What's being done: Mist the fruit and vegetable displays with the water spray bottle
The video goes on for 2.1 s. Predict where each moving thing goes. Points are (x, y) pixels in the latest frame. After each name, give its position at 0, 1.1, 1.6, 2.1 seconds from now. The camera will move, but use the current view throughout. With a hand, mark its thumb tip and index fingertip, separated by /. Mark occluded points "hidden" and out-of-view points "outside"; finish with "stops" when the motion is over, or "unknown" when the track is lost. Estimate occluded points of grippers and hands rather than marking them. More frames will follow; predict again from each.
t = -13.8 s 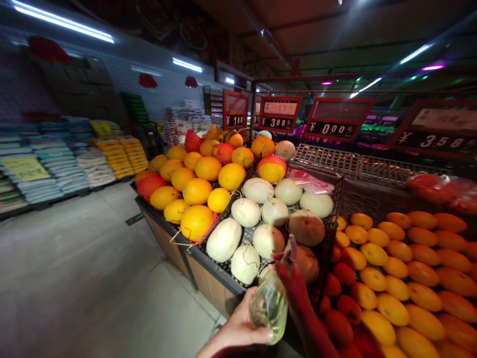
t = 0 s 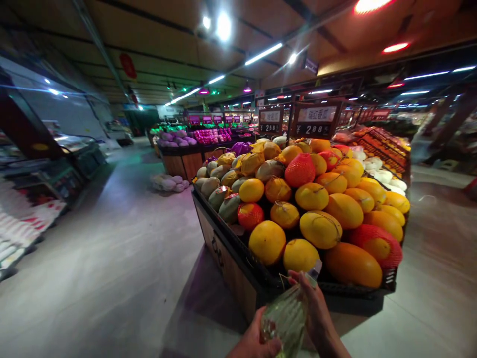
clear water spray bottle: (287, 318) (247, 230) (246, 202) (202, 210)
left hand: (274, 345)/(279, 308) (235, 237)/(245, 230) (235, 207)/(247, 207) (197, 216)/(202, 217)
right hand: (299, 268)/(290, 270) (265, 213)/(268, 217) (255, 181)/(261, 189) (205, 189)/(210, 193)

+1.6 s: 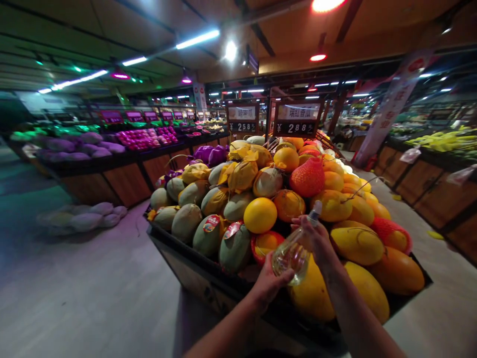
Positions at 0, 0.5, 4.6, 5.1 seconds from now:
clear water spray bottle: (294, 253) (207, 287) (172, 223) (182, 202)
left hand: (293, 275)/(284, 252) (204, 307)/(201, 290) (168, 232)/(176, 233) (174, 204)/(181, 208)
right hand: (303, 217)/(298, 220) (204, 246)/(210, 246) (173, 199)/(179, 201) unknown

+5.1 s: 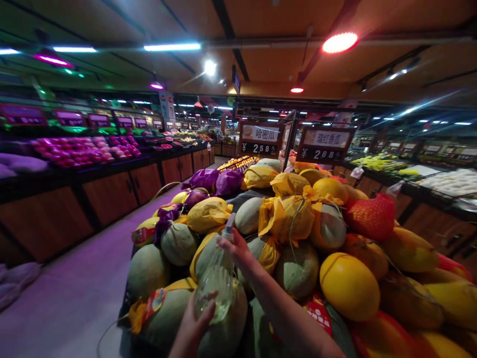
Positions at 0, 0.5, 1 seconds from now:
clear water spray bottle: (215, 278) (303, 240) (248, 212)

